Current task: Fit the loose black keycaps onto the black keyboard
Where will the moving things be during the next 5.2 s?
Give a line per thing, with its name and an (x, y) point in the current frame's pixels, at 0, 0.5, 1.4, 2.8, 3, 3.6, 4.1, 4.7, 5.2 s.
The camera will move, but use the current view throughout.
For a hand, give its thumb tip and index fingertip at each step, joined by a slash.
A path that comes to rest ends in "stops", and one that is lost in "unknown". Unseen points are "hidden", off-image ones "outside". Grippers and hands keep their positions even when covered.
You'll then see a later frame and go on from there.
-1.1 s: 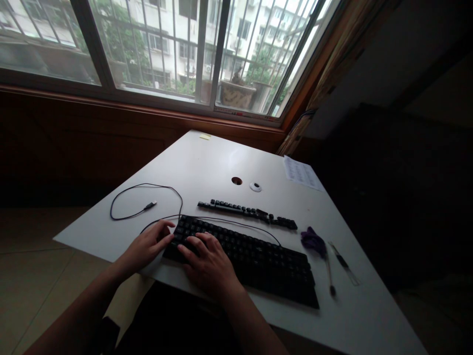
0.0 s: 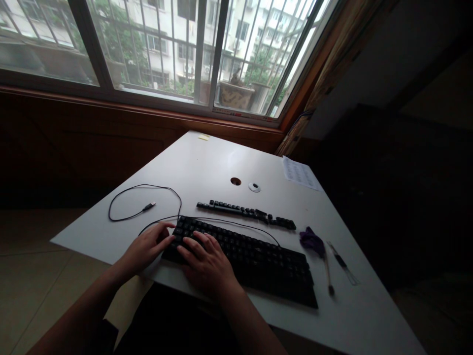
small black keycap: (211, 202) (211, 202) (211, 202) (211, 202) (211, 202) (211, 201) (210, 200) (177, 238) hidden
left hand: (173, 236)/(175, 229) (174, 237)/(175, 230) (173, 237)/(175, 229) (210, 202)/(210, 202) (211, 202)/(211, 201) (211, 199)/(211, 200) (209, 199)/(210, 200) (184, 239)/(186, 238) (181, 248)/(184, 249)
right hand: (184, 267)/(178, 248) (185, 268)/(178, 248) (185, 267)/(178, 248) (295, 275)/(295, 261) stops

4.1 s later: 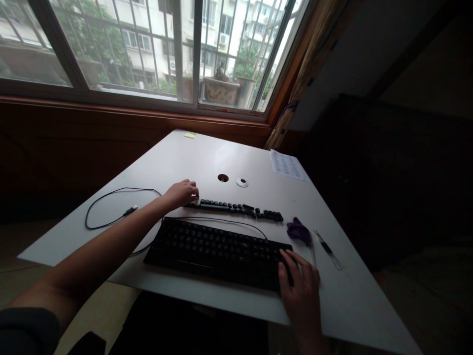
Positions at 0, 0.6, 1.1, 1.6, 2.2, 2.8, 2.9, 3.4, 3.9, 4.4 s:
small black keycap: (197, 199) (158, 241) hidden hidden hidden hidden hidden hidden hidden hidden
left hand: (196, 198)/(197, 199) (168, 242)/(170, 239) (166, 251)/(169, 251) (166, 251)/(166, 256) (157, 268)/(169, 260) (151, 269)/(163, 259) (152, 267)/(164, 259) (154, 262)/(166, 262) (163, 267)/(168, 262) (155, 262)/(172, 253)

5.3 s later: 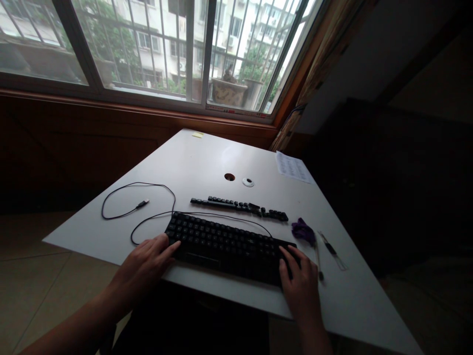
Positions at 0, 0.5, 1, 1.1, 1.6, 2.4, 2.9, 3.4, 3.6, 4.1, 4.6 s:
left hand: (166, 256)/(180, 245) (159, 254)/(180, 245) (170, 257)/(182, 247) (171, 255)/(182, 246) (169, 253)/(179, 237) (170, 250)/(175, 230) (171, 249)/(172, 225) (195, 199)/(195, 200) (207, 197)/(207, 195) (209, 199)/(210, 197) (204, 195)/(204, 194)

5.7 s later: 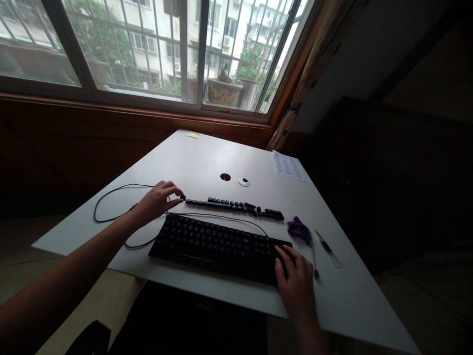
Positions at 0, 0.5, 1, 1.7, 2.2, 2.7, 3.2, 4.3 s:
left hand: (182, 202)/(181, 198) (173, 249)/(177, 246) (176, 247)/(179, 245) stops
right hand: (278, 261)/(276, 248) (278, 261)/(276, 247) (277, 261)/(276, 247) (278, 261)/(275, 247) (278, 261)/(276, 248) (278, 260)/(276, 247) (218, 269)/(209, 251) (193, 270)/(186, 250)

